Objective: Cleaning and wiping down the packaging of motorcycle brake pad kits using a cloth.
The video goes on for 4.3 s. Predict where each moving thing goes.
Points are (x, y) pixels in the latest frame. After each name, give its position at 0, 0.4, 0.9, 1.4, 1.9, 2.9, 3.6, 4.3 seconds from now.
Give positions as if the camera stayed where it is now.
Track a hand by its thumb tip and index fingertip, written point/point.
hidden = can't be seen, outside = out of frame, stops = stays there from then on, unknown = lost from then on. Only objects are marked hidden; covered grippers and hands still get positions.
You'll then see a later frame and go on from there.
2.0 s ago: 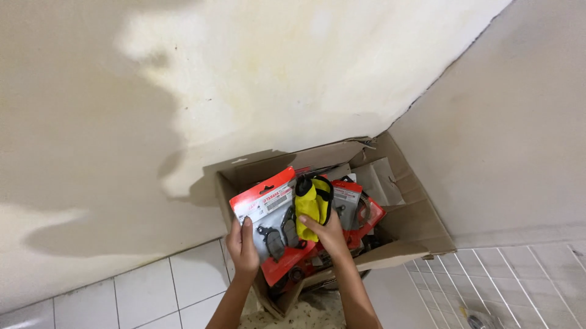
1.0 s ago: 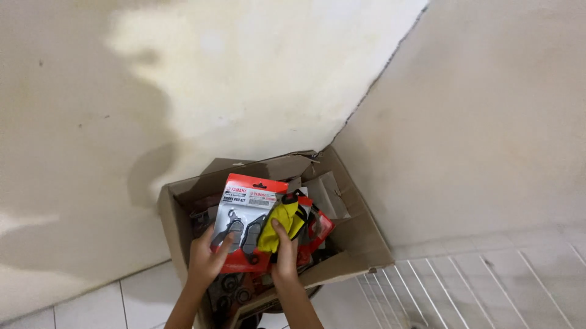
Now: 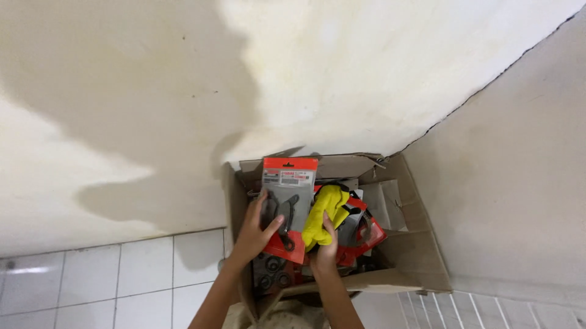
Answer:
red and grey brake pad kit package: (287, 208) (253, 204) (236, 194) (223, 193) (275, 230) (305, 220) (306, 246) (291, 217)
yellow cloth with black trim: (326, 214) (285, 196) (215, 224) (238, 214) (285, 201) (309, 193) (317, 189) (287, 222)
left hand: (277, 218)/(265, 195) (231, 196)/(260, 189) (220, 204)/(247, 190) (199, 205)/(222, 185) (242, 229)/(262, 208) (276, 226)/(286, 212) (291, 231)/(304, 220) (263, 242)/(278, 231)
right hand: (327, 218)/(317, 210) (281, 211)/(294, 186) (218, 251)/(202, 233) (241, 245)/(235, 216) (290, 222)/(278, 190) (308, 219)/(302, 190) (318, 201)/(313, 178) (300, 238)/(287, 213)

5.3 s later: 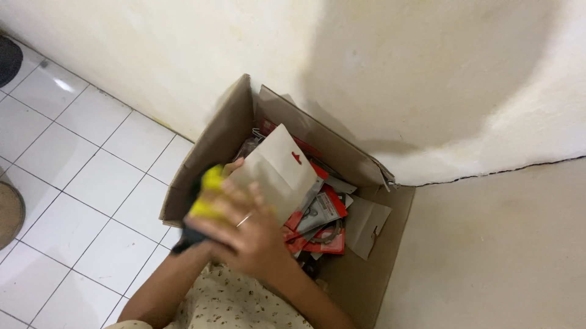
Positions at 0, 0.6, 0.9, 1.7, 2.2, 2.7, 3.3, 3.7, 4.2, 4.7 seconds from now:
red and grey brake pad kit package: (270, 178) (234, 161) (281, 189) (285, 225) (287, 233) (216, 164) (220, 161) (265, 199) (269, 191) (279, 197)
yellow cloth with black trim: (205, 206) (223, 187) (249, 192) (312, 177) (311, 175) (256, 186) (261, 180) (292, 172) (296, 179) (309, 184)
left hand: (218, 194)/(231, 162) (213, 148)/(234, 171) (247, 189)/(266, 200) (273, 232)/(297, 196) (282, 233)/(294, 209) (171, 169)/(214, 146) (178, 165)/(211, 143) (230, 190)/(268, 176) (229, 175)/(273, 169) (265, 205)/(283, 190)
right hand: (210, 236)/(203, 211) (231, 213)/(226, 187) (249, 219)/(247, 187) (316, 194)/(317, 161) (313, 200)/(313, 166) (250, 217)/(247, 191) (249, 213)/(243, 186) (270, 196)/(280, 160) (284, 189)/(301, 160) (304, 198)/(305, 168)

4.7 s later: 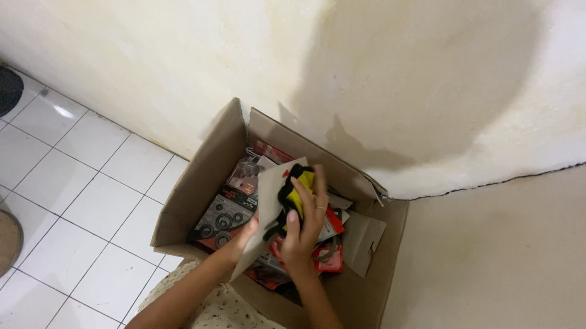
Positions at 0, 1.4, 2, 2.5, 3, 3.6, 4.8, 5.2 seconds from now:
red and grey brake pad kit package: (270, 210) (275, 240) (269, 210) (233, 197) (229, 192) (194, 173) (274, 249) (212, 187)
yellow cloth with black trim: (296, 196) (275, 219) (260, 232) (247, 231) (231, 237) (230, 252) (306, 213) (251, 235)
left hand: (256, 218)/(275, 202) (259, 234)/(283, 224) (234, 227)/(269, 197) (205, 211)/(234, 149) (205, 208)/(232, 163) (130, 188)/(189, 133) (276, 239)/(294, 202) (172, 205)/(225, 145)
right hand: (292, 210)/(292, 180) (276, 212)/(279, 202) (256, 230)/(258, 227) (241, 230)/(243, 223) (227, 235)/(228, 227) (209, 268)/(212, 255) (309, 199)/(309, 187) (255, 230)/(254, 223)

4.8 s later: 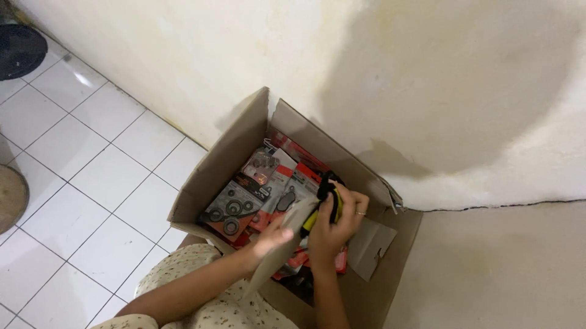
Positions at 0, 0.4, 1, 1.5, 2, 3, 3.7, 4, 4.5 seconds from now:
red and grey brake pad kit package: (284, 239) (238, 169) (290, 201) (292, 234) (290, 234) (223, 193) (250, 166) (246, 167) (240, 161)
yellow cloth with black trim: (322, 208) (264, 222) (273, 233) (308, 219) (320, 208) (264, 245) (261, 235) (300, 197) (280, 213)
left hand: (288, 230)/(307, 196) (199, 181)/(254, 129) (260, 223)/(302, 208) (291, 234)/(307, 185) (292, 250)/(313, 191) (167, 222)/(217, 137) (195, 156)/(269, 143) (205, 153)/(276, 144) (183, 161)/(268, 131)
right hand: (326, 195)/(329, 183) (268, 218)/(269, 211) (285, 226)/(285, 215) (310, 210)/(310, 195) (326, 198)/(330, 186) (276, 205)/(277, 203) (250, 235)/(244, 229) (289, 209)/(290, 193) (266, 229)/(271, 208)

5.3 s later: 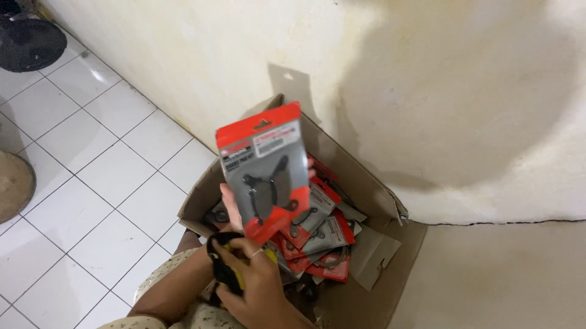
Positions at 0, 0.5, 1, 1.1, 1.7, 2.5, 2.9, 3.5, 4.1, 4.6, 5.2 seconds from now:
red and grey brake pad kit package: (266, 174) (261, 180) (287, 187) (270, 191) (270, 192) (271, 207) (290, 219) (293, 228) (287, 197) (295, 194) (258, 161)
yellow cloth with black trim: (231, 265) (278, 221) (282, 223) (272, 223) (284, 220) (298, 213) (299, 210) (342, 205) (298, 214) (276, 204) (342, 216)
left hand: (214, 185)/(285, 146) (210, 175)/(288, 155) (261, 195)/(291, 188) (239, 183)/(288, 171) (224, 158)/(285, 160) (234, 170)/(277, 174) (263, 178)/(285, 186) (276, 189)/(294, 198) (257, 148)/(301, 161) (275, 158)/(301, 179) (224, 100)/(276, 121)
right hand: (226, 286)/(223, 245) (261, 235)/(272, 196) (278, 228)/(286, 190) (267, 237)/(276, 193) (268, 237)/(280, 189) (296, 212)/(306, 193) (300, 218)/(311, 198) (316, 213)/(336, 188) (287, 219)/(302, 190) (268, 226)/(280, 200) (360, 204)/(367, 185)

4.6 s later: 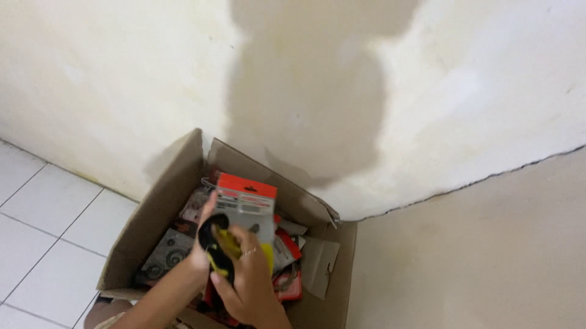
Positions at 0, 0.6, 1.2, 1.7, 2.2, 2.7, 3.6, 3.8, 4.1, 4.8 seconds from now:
red and grey brake pad kit package: (244, 230) (195, 210) (245, 225) (236, 228) (219, 198) (212, 191) (219, 183) (239, 205) (211, 189) (231, 211)
yellow cloth with black trim: (222, 247) (289, 239) (239, 185) (236, 195) (248, 209) (244, 228) (197, 252) (202, 233) (212, 234) (207, 222)
left hand: (216, 201)/(247, 213) (147, 161)/(206, 168) (224, 173)/(253, 175) (219, 183)/(248, 186) (188, 168)/(220, 167) (187, 171)/(217, 166) (172, 168)/(228, 159) (187, 190)/(231, 185) (180, 184)/(212, 175) (186, 208)/(228, 202)
right hand: (218, 271)/(224, 242) (301, 224)/(305, 204) (239, 182)/(252, 156) (239, 201)/(253, 170) (245, 226)/(255, 194) (242, 244)/(246, 210) (203, 269)/(201, 232) (207, 242)/(213, 201) (215, 250)/(218, 205) (199, 230)/(209, 192)

